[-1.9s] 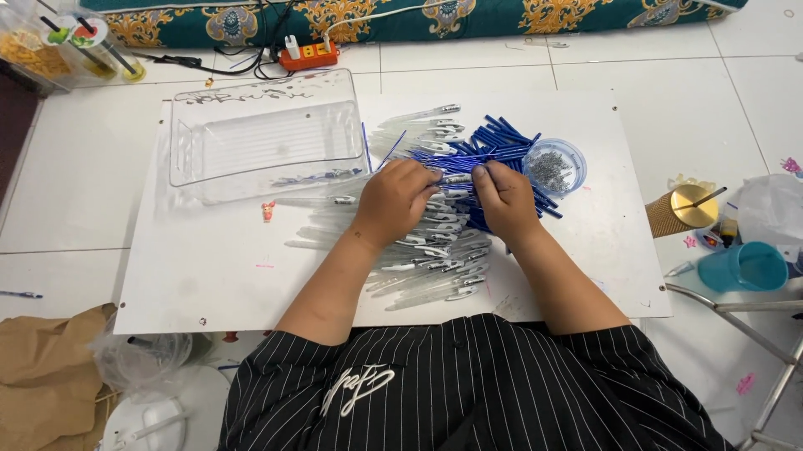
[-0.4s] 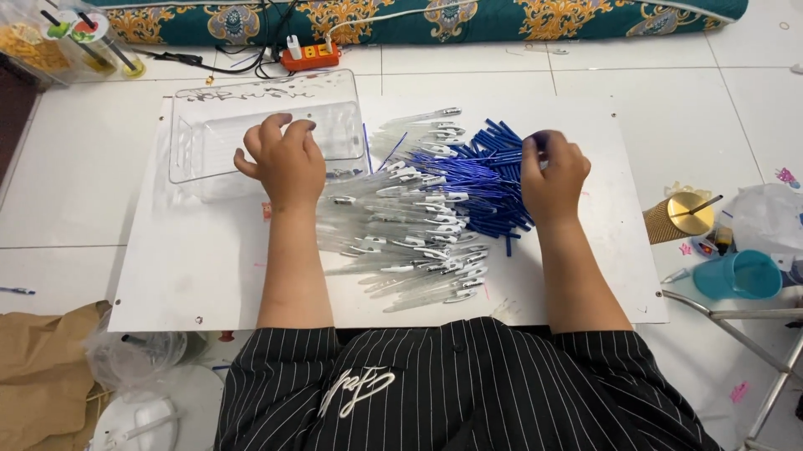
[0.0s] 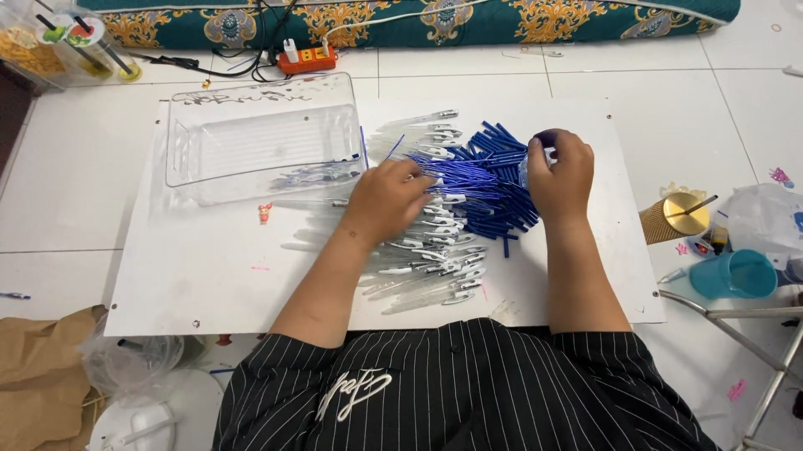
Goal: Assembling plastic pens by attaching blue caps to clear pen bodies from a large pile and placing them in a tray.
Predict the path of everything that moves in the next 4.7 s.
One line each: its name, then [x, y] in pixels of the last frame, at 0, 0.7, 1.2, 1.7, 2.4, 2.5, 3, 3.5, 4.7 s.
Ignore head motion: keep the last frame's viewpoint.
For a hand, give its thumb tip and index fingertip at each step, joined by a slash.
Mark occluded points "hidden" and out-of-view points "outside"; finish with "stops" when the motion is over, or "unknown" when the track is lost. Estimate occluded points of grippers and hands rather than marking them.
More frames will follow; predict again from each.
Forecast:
clear plastic pen: hidden [428, 199] [419, 180] [411, 169] [445, 192] [449, 192] [451, 197] [426, 176] [442, 185]
left hand: [431, 194]/[431, 182] [431, 198]/[430, 196] [423, 176]/[430, 172] [410, 172]/[407, 164] [446, 195]/[454, 184] [447, 196]/[455, 185] [448, 200]/[454, 189] [427, 182]/[430, 165] [435, 188]/[447, 179]
right hand: [536, 138]/[535, 136] [541, 176]/[540, 165] [546, 174]/[541, 160] [543, 179]/[542, 167] [483, 179]/[481, 174] [470, 192]/[468, 184] [459, 194]/[465, 192] [459, 197]/[460, 183] [469, 186]/[462, 177]

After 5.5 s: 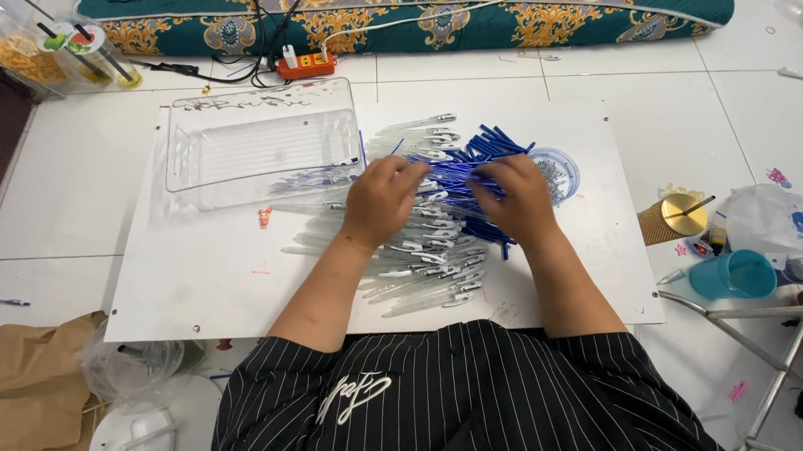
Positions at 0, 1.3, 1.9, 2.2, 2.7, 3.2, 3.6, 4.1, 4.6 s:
clear plastic pen: [424, 172] [421, 172] [434, 180] [398, 158] [414, 164] [417, 167] stops
thin blue ink refill: [462, 173] [474, 163] [452, 169] hidden hidden hidden hidden hidden hidden
left hand: [414, 178]/[427, 166] [422, 181]/[428, 163] [430, 187]/[437, 172] [400, 166]/[402, 148] [415, 173]/[417, 157] stops
right hand: [475, 182]/[476, 170] [532, 154]/[516, 161] [483, 173]/[473, 159] [539, 138]/[538, 120] [514, 167]/[510, 151] [516, 167]/[513, 156] [518, 170]/[513, 159] stops

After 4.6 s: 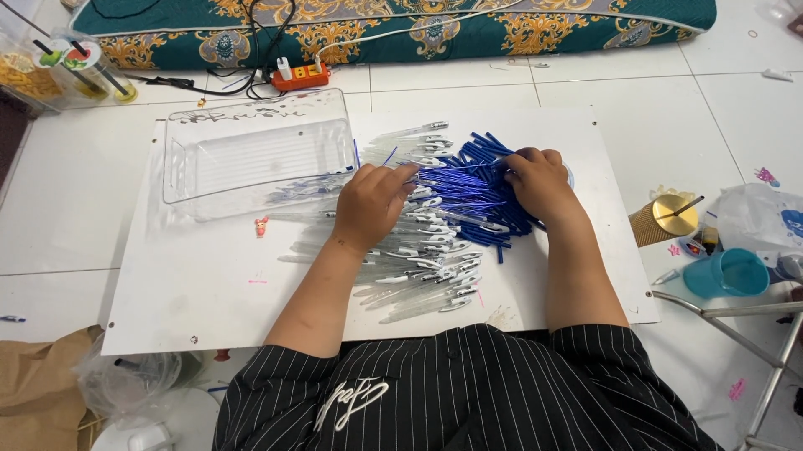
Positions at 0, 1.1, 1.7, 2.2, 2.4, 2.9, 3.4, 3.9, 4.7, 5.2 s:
clear plastic pen: [413, 177] [434, 189] [439, 200] [428, 193] [439, 202] [350, 156] [307, 144] [311, 151] stops
left hand: [412, 182]/[415, 166] [424, 195]/[437, 178] [431, 206]/[440, 191] [426, 202]/[431, 182] [435, 209]/[440, 196] [380, 155]/[387, 152] [337, 146]/[328, 129] [424, 210]/[421, 206] [420, 194]/[418, 190] [416, 195]/[416, 188]
right hand: [512, 176]/[504, 168] [458, 191]/[453, 182] [453, 200]/[448, 193] [457, 198]/[451, 188] [449, 203]/[448, 202] [460, 182]/[458, 168] [486, 158]/[485, 155] [514, 153]/[514, 150] [524, 169]/[532, 160] [527, 177]/[529, 171]

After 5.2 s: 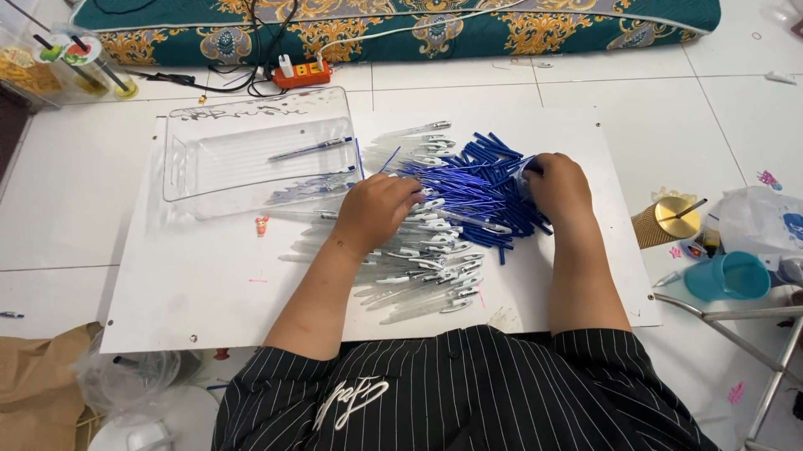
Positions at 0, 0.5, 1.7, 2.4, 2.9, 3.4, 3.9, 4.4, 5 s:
clear plastic pen: [420, 194] [419, 192] [419, 192] [439, 206] [442, 210] [440, 202] [421, 188] [418, 187] [425, 191]
left hand: [419, 195]/[419, 187] [417, 191]/[418, 186] [420, 191]/[421, 182] [439, 212]/[445, 199] [443, 214]/[449, 203] [433, 204]/[446, 197] [422, 191]/[429, 180] stops
right hand: [530, 176]/[532, 170] [532, 178]/[533, 167] [527, 161]/[532, 155] [452, 202]/[449, 196] [449, 207]/[449, 193] [463, 191]/[465, 170] [476, 197]/[476, 183] [478, 200]/[476, 188] [483, 198]/[480, 188]

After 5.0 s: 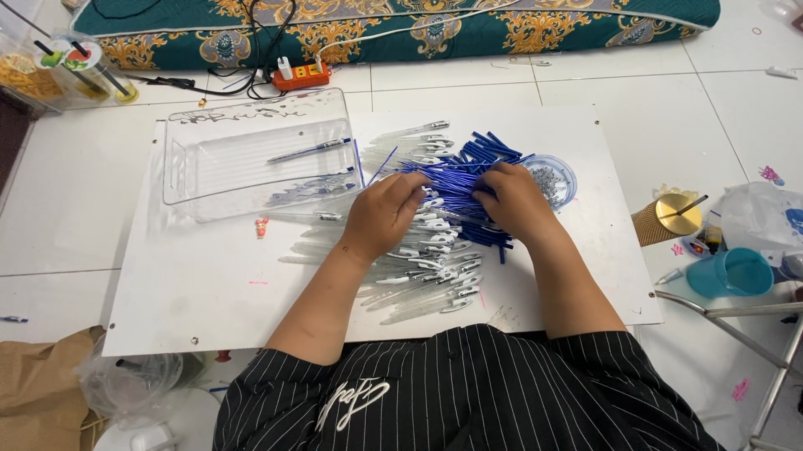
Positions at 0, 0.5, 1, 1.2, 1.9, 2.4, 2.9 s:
clear plastic pen: [423, 189] [421, 187] [420, 187] [423, 195] [423, 193] [432, 199] [396, 164]
thin blue ink refill: hidden [461, 178] [455, 179] [455, 180] [455, 181] [444, 191] hidden
left hand: [420, 190]/[428, 182] [418, 188]/[427, 177] [418, 188]/[422, 180] [424, 194]/[430, 186] [421, 193]/[426, 185] [432, 205]/[435, 194] [396, 173]/[402, 149]
right hand: [481, 195]/[478, 185] [488, 177]/[480, 170] [486, 175]/[475, 170] [483, 177]/[474, 172] [485, 175]/[477, 172] [451, 207]/[450, 172] [541, 140]/[546, 123]

